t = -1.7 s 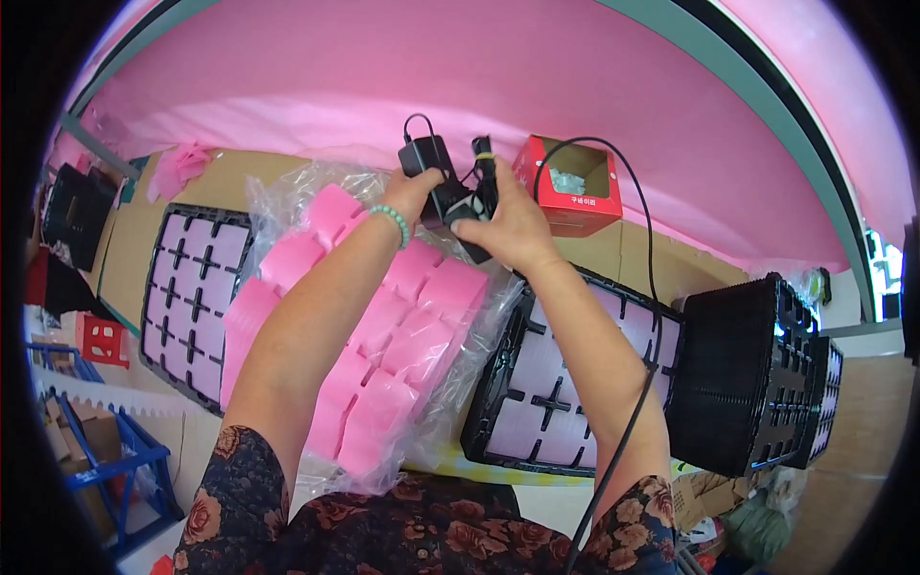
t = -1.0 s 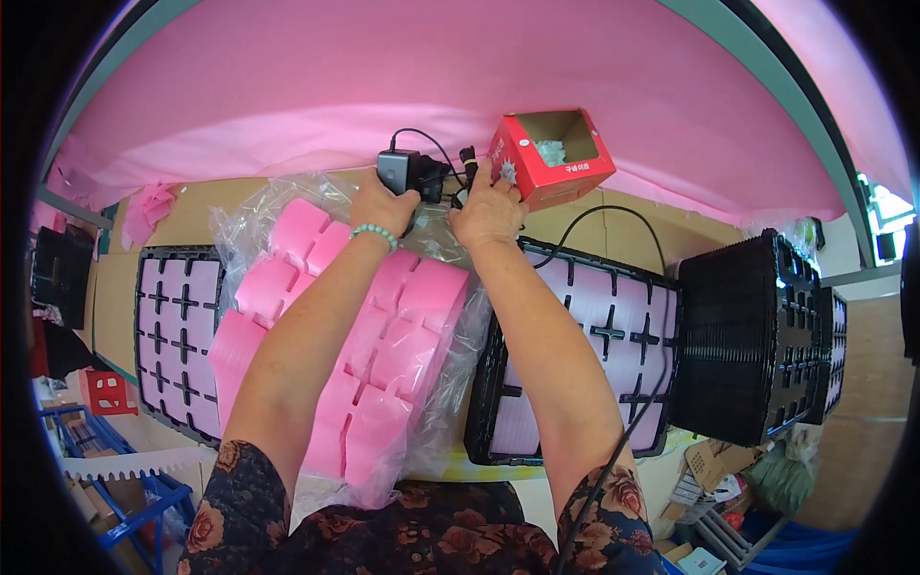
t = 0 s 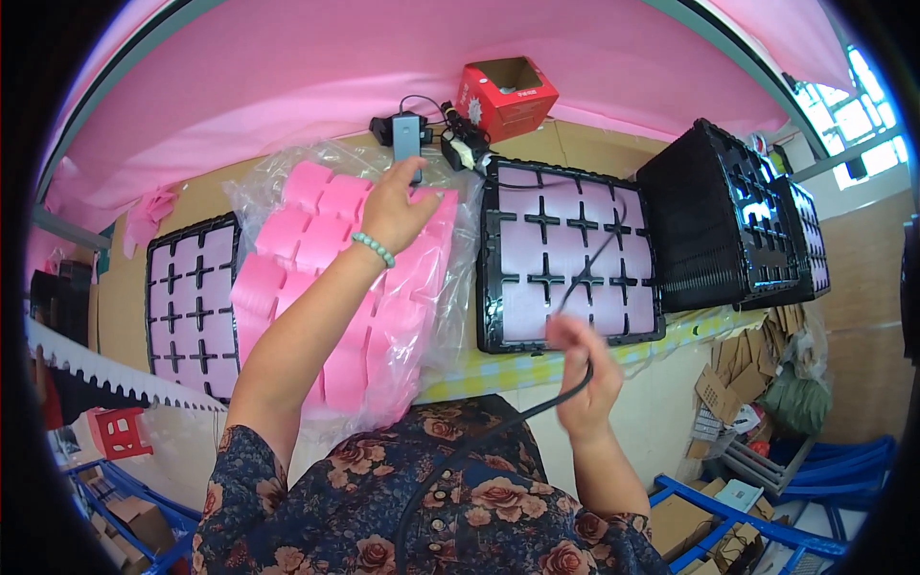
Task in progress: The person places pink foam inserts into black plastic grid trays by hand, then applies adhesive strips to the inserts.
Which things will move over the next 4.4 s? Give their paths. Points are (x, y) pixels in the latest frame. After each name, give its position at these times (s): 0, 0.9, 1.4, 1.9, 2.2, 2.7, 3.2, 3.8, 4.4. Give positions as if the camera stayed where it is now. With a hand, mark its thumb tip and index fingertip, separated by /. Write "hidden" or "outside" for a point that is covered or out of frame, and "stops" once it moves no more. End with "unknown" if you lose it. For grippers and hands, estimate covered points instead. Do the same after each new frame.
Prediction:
long black cable: (586, 377) (512, 430) (526, 389) stops
black grid tray with pink foam insert: (566, 256) (566, 256) (566, 256) (565, 259) (570, 258) (569, 267) (575, 271) (582, 296) (609, 330)
left hand: (434, 197)/(420, 166) (466, 408)/(452, 393) (474, 338)/(472, 338) (483, 290)/(465, 279) (461, 268)/(461, 273) (450, 270)/(460, 275) (456, 288)/(467, 287) (469, 313)/(493, 317) (479, 333)/(491, 337)
right hand: (572, 347)/(561, 322) (523, 431)/(514, 440) (599, 380)/(594, 380) (660, 309)/(655, 308) (668, 300)/(659, 303) (663, 318)/(659, 318) (690, 311)/(676, 320) (705, 328)/(690, 340) (750, 413)/(726, 419)

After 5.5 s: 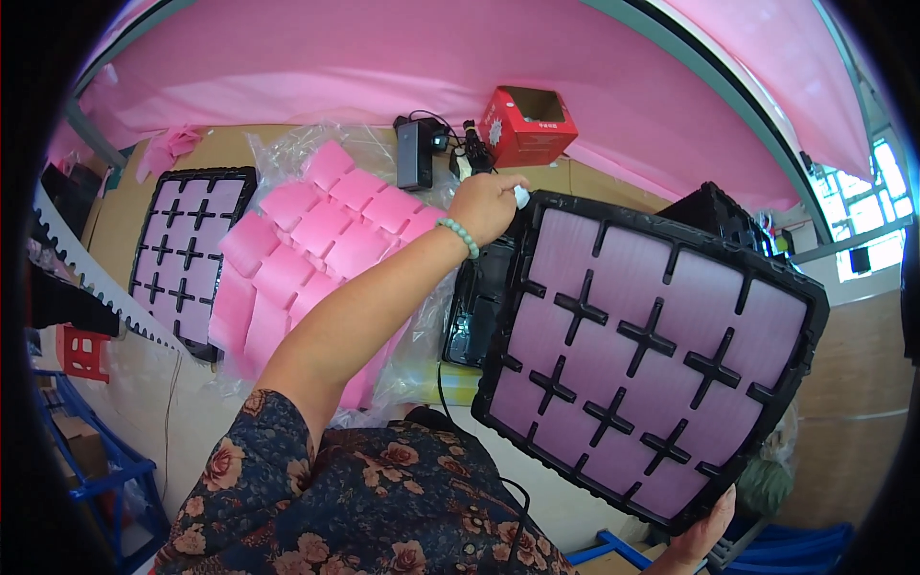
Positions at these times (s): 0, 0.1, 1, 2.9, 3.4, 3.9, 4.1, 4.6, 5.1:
black grid tray with pink foam insert: (638, 359) (644, 354) (636, 321) (202, 368) (212, 379) (216, 388) (199, 403) (186, 432) (226, 378)
small white paper scrap: (520, 196) (528, 187) hidden hidden hidden hidden hidden (133, 523) (165, 513)
left hand: (506, 195)/(517, 179) (512, 202)/(519, 195) (366, 95)/(360, 101) (75, 242)/(98, 247) (80, 227)/(103, 213) (71, 221)/(102, 195) (50, 248)/(77, 216) (133, 530)/(126, 489) (170, 521)/(161, 486)
right hand: (729, 491)/(723, 465) (728, 487)/(722, 460) (723, 467)/(712, 433) (390, 460)/(388, 472) (354, 521)/(389, 515) (347, 528)/(387, 519) (342, 544)/(389, 528) (166, 234)/(279, 207) (252, 133)/(338, 138)

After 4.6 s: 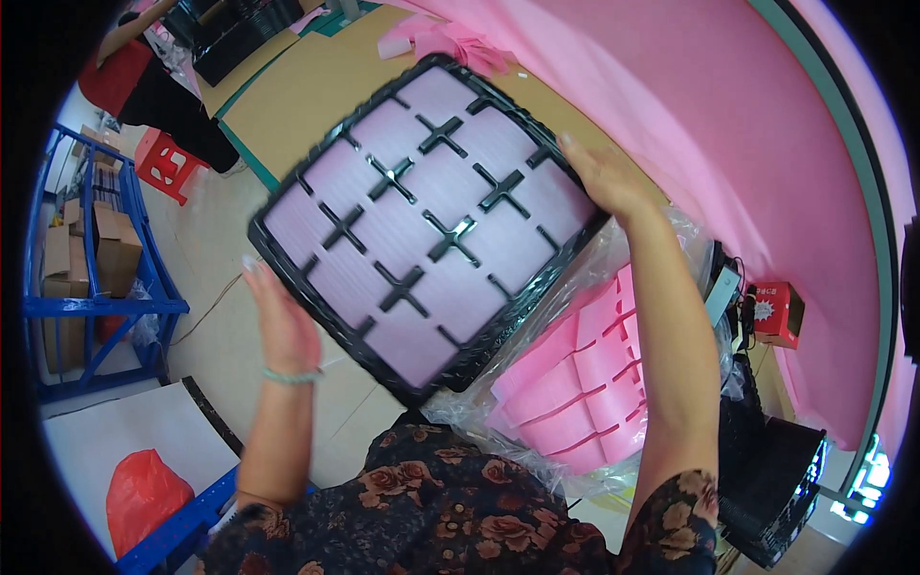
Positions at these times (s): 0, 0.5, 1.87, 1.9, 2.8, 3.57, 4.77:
black grid tray with pink foam insert: (424, 223) (447, 222) (495, 240) stops
long white strip of adhesive tabs: (110, 405) (110, 405) (110, 405) (110, 405) (110, 405) (110, 405) (546, 289)
small white paper scrap: (250, 263) (309, 272) (669, 431) (675, 424) hidden hidden hidden
left hand: (253, 262)/(266, 240) (329, 271)/(311, 259) (655, 438)/(674, 412) (651, 436)/(669, 410) (614, 418)/(617, 405) (474, 457)/(475, 434) (528, 383)/(517, 352)
right hand: (554, 136)/(563, 161) (553, 121)/(569, 149) (674, 426)/(674, 424) (685, 421)/(687, 417) (792, 299)/(790, 298) (735, 375)/(734, 372) (727, 422)/(734, 399)

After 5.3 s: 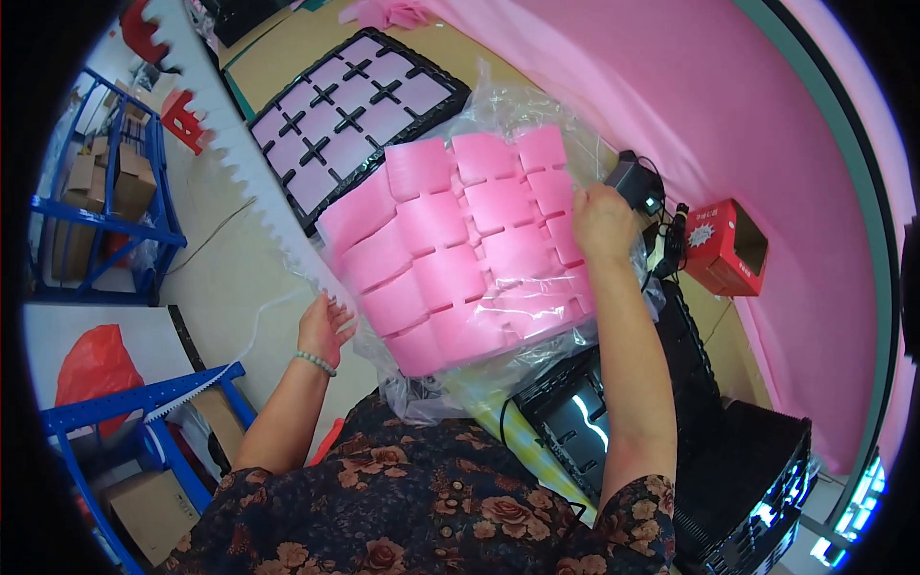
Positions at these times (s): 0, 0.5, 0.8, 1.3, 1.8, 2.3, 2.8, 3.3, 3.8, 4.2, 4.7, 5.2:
stack of pink foam inserts in clear bag: (463, 247) (464, 260) (446, 270) (481, 247) (481, 250) (488, 237) stops
empty black plastic grid tray: (611, 410) (611, 410) (611, 410) (611, 410) (611, 410) (611, 410) (624, 397) (616, 388) (628, 382) (640, 388) stops
long white strip of adhesive tabs: (287, 237) (322, 234) (323, 225) (384, 204) (299, 244) (491, 263) (413, 216) (376, 210) (396, 234) (449, 281) (487, 274) (551, 277)
left hand: (328, 293)/(334, 296) (359, 290)/(371, 293) (374, 297)/(378, 285) (436, 262)/(424, 246) (342, 298)/(355, 264) (497, 302)/(498, 327) (400, 257)/(413, 247) (376, 238)/(374, 260) (396, 297)/(408, 286) (424, 350)/(429, 346) (480, 287)/(507, 295) (557, 265)/(576, 273)
right hand: (573, 191)/(589, 202) (527, 178)/(551, 179) (513, 180)/(545, 167) (529, 165)/(563, 165) (573, 192)/(592, 180) (540, 365)/(542, 346) (649, 493)/(665, 494) (662, 477)/(652, 473) (669, 458)/(685, 463) (616, 243)/(643, 247) (614, 246)/(651, 248) (538, 375)/(535, 363)

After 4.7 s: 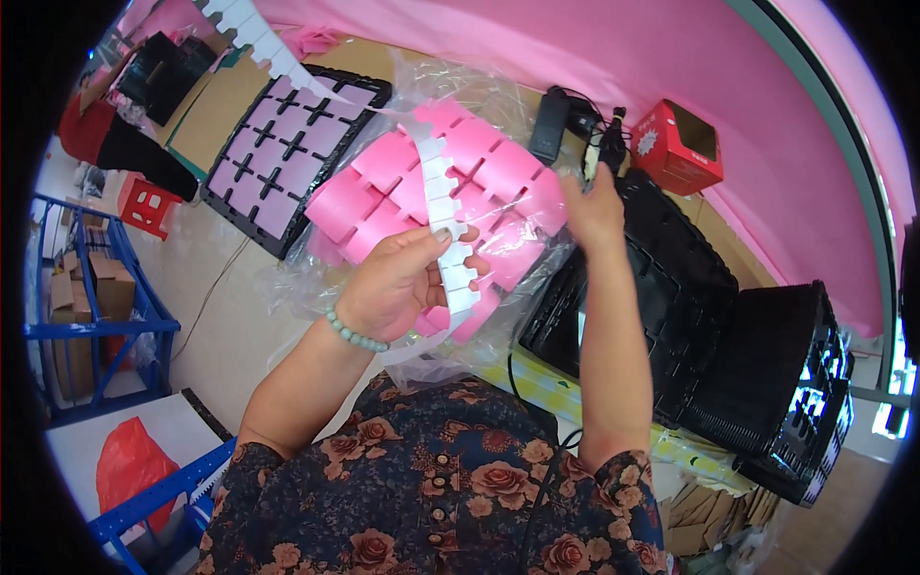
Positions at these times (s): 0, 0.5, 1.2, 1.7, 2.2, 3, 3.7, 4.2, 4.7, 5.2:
long white strip of adhesive tabs: (446, 223) (517, 214) (510, 244) (521, 242) (511, 219) (513, 234) (506, 219) (514, 219) (559, 213) (565, 229)
small white adhesive tab: hidden hidden hidden hidden hidden (548, 295) (632, 218) stops
small white adhesive tab: hidden hidden hidden hidden hidden hidden hidden hidden (605, 273) (712, 297)
left hand: (440, 233)/(469, 236) (506, 195)/(528, 200) (526, 268)/(540, 276) (535, 261)/(551, 268) (509, 209)/(533, 204) (501, 214)/(524, 197) (506, 216)/(526, 205) (517, 214)/(537, 205) (568, 213)/(586, 200) (567, 224)/(586, 217)
right hand: (563, 174)/(601, 167) (526, 304)/(520, 295) (545, 319)/(542, 320) (558, 308)/(559, 291) (545, 297)/(542, 284) (539, 302)/(528, 291) (632, 220)/(633, 219) (631, 229)/(626, 219) (590, 278)/(586, 271) (700, 304)/(698, 303)

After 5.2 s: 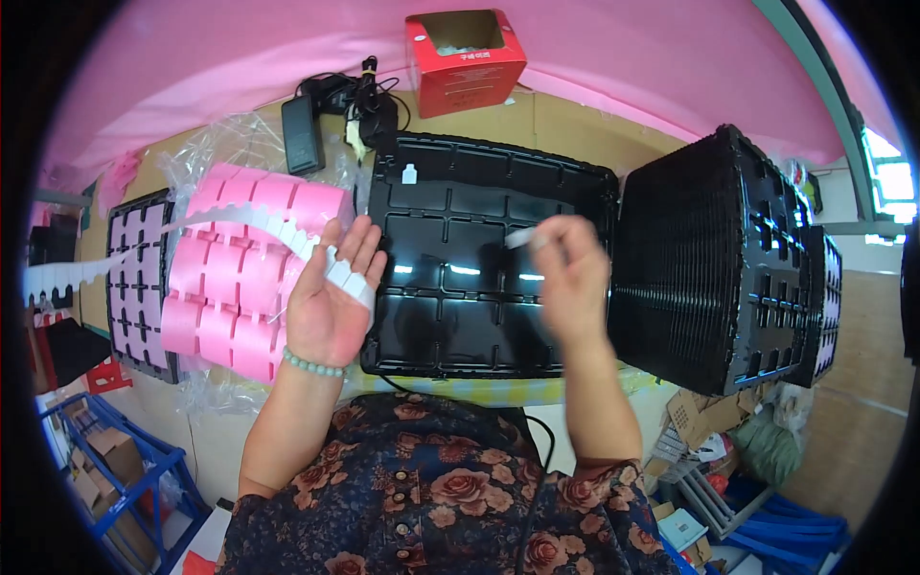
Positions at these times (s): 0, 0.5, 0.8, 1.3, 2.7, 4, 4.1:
long white strip of adhesive tabs: (316, 252) (313, 254) (310, 259) (300, 279) (300, 298) (185, 398) (192, 394)
small white adhesive tab: (519, 237) (594, 207) stops
small white adhesive tab: hidden hidden hidden (362, 334) hidden (394, 320) (394, 320)
small white adhesive tab: hidden hidden hidden hidden (353, 362) (587, 325) (587, 325)
left hand: (315, 246)/(337, 221) (311, 247)/(333, 222) (306, 253)/(329, 225) (312, 292)/(339, 271) (314, 310)/(345, 288) (202, 413)/(211, 409) (202, 413)/(210, 407)
right hand: (537, 237)/(535, 236) (603, 201)/(603, 197) (594, 233)/(587, 228) (356, 343)/(355, 324) (378, 356)/(381, 337) (595, 329)/(599, 318) (594, 330)/(597, 319)

